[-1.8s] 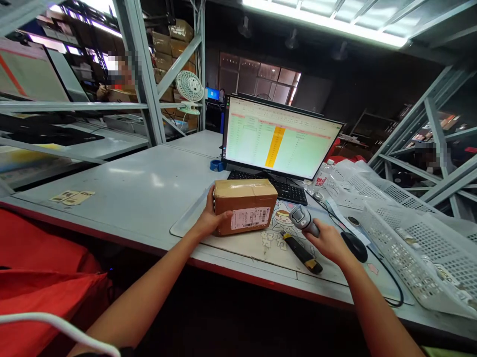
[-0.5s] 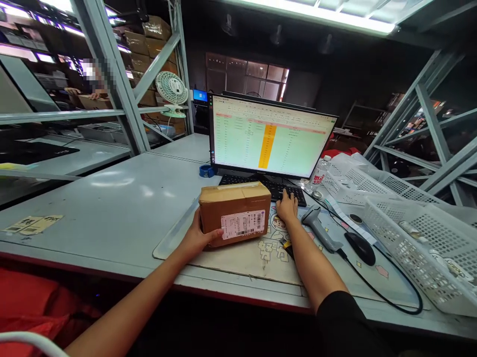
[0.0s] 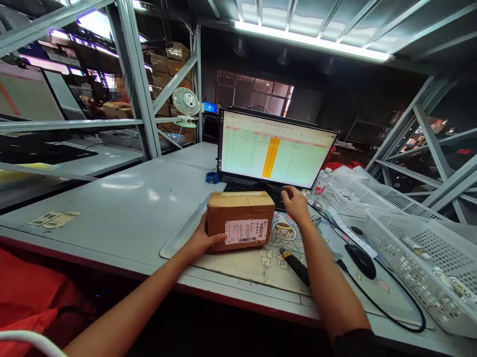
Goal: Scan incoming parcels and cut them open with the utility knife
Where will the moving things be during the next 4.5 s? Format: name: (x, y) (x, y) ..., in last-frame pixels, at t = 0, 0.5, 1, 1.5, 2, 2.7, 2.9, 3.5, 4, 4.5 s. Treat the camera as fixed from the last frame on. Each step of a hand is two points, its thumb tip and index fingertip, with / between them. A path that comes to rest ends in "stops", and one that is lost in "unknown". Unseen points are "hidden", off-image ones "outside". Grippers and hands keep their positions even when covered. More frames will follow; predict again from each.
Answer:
brown cardboard box: (240, 220) (244, 225) (248, 229) (249, 227) (221, 234) (217, 241) (217, 241) (213, 236) (222, 234) (234, 229)
black and yellow utility knife: (296, 266) (307, 259) (309, 244) (314, 277) (291, 267) (261, 260) (270, 268) (241, 236) (272, 247) (291, 253)
right hand: (284, 194)/(282, 191) (298, 240)/(290, 233) (287, 216)/(293, 228) (292, 241)/(296, 254) (278, 234)/(279, 234) (262, 256)/(262, 258) (263, 258)/(261, 255) (249, 237)/(240, 232) (282, 243)/(280, 241) (263, 205)/(258, 199)

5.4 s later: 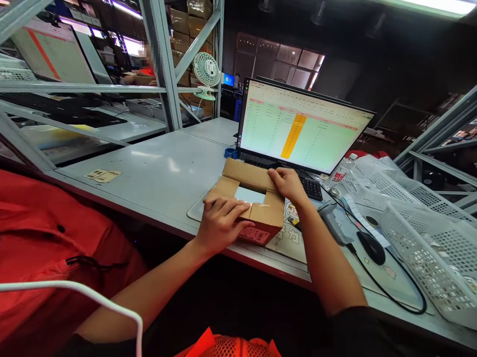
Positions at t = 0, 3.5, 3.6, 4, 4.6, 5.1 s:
gray barcode scanner: (334, 222) (334, 222) (334, 222) (328, 216) (331, 204) (309, 198)
white and pale blue beauty box: (250, 195) hidden (261, 197) (266, 198) (269, 218) (278, 224)
right hand: (269, 172)/(276, 187) (374, 252)/(375, 245) (347, 239)/(348, 230) (324, 224)/(334, 220) (329, 215)/(339, 223) (318, 214)/(330, 220)

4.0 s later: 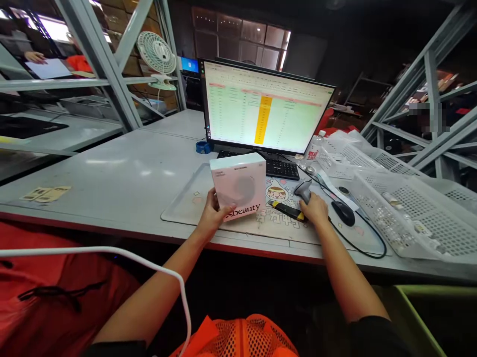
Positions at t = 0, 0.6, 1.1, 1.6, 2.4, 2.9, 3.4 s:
gray barcode scanner: (305, 193) (304, 181) (276, 180) (295, 180) (299, 193) stops
white and pale blue beauty box: (239, 186) (245, 205) (252, 209) (239, 207) (216, 186) (214, 190) (188, 189)
left hand: (235, 204)/(223, 189) (219, 213)/(233, 207) (226, 214)/(246, 211) (220, 211)/(216, 190) (182, 176)/(199, 176) (180, 178)/(202, 180) (172, 184)/(148, 176)
right hand: (300, 201)/(309, 196) (302, 192)/(311, 198) (280, 193)/(295, 196) (294, 188)/(299, 192) (298, 198)/(304, 190) (298, 198)/(305, 190) (305, 194)/(311, 188)

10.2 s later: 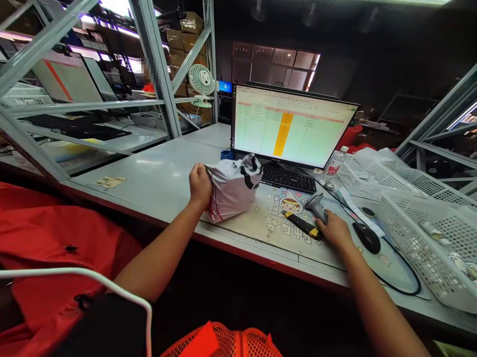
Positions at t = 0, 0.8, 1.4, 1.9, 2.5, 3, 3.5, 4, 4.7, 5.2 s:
gray barcode scanner: (317, 208) (298, 190) (256, 195) (301, 197) (327, 216) stops
black and yellow utility knife: (302, 225) (302, 225) (302, 225) (302, 225) (302, 225) (302, 225) (295, 218) (221, 181) (294, 218) (304, 227)
white plastic mailer bag: (233, 188) (235, 211) (229, 218) (239, 216) (240, 215) (240, 215) (211, 186) (216, 192) (238, 213) (225, 225)
left hand: (204, 163)/(207, 172) (262, 255)/(266, 231) (217, 235)/(223, 235) (225, 236)/(236, 208) (214, 225)/(238, 207) (216, 223)/(238, 208) (194, 189)/(193, 208) (202, 193)/(203, 206) (231, 230)/(219, 242) (237, 238)/(237, 241)
right hand: (317, 218)/(326, 211) (300, 202)/(309, 209) (264, 213)/(279, 210) (302, 206)/(304, 205) (304, 186)/(304, 182) (294, 186)/(293, 182) (298, 225)/(299, 215) (227, 184)/(219, 175) (294, 214)/(290, 207) (225, 205)/(225, 194)

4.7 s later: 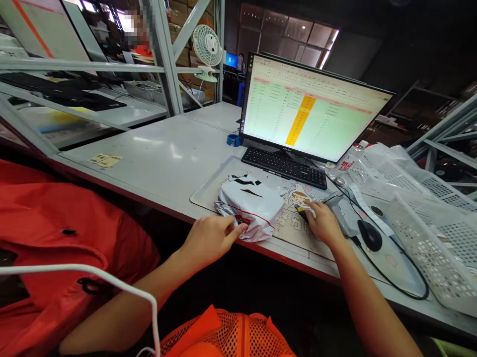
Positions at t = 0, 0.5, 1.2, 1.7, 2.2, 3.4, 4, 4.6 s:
gray barcode scanner: (340, 212) (340, 212) (340, 212) (340, 212) (340, 212) (330, 188) (331, 202) (335, 210)
black and yellow utility knife: (306, 212) (315, 223) stops
white plastic mailer bag: (250, 205) (236, 217) (226, 211) (429, 321) outside hidden hidden hidden
cream yellow beauty box: hidden (244, 213) (231, 253) (239, 320) (251, 203) (272, 223) (257, 191) (255, 190)
left hand: (245, 224)/(230, 235) (252, 232)/(250, 235) (192, 235)/(216, 235) (199, 328)/(227, 273) (237, 208)/(239, 197) (242, 229)/(256, 226) (240, 202)/(234, 187) (240, 201)/(235, 190)
right hand: (306, 209)/(301, 201) (235, 195)/(234, 182) (226, 224)/(223, 205) outside unknown

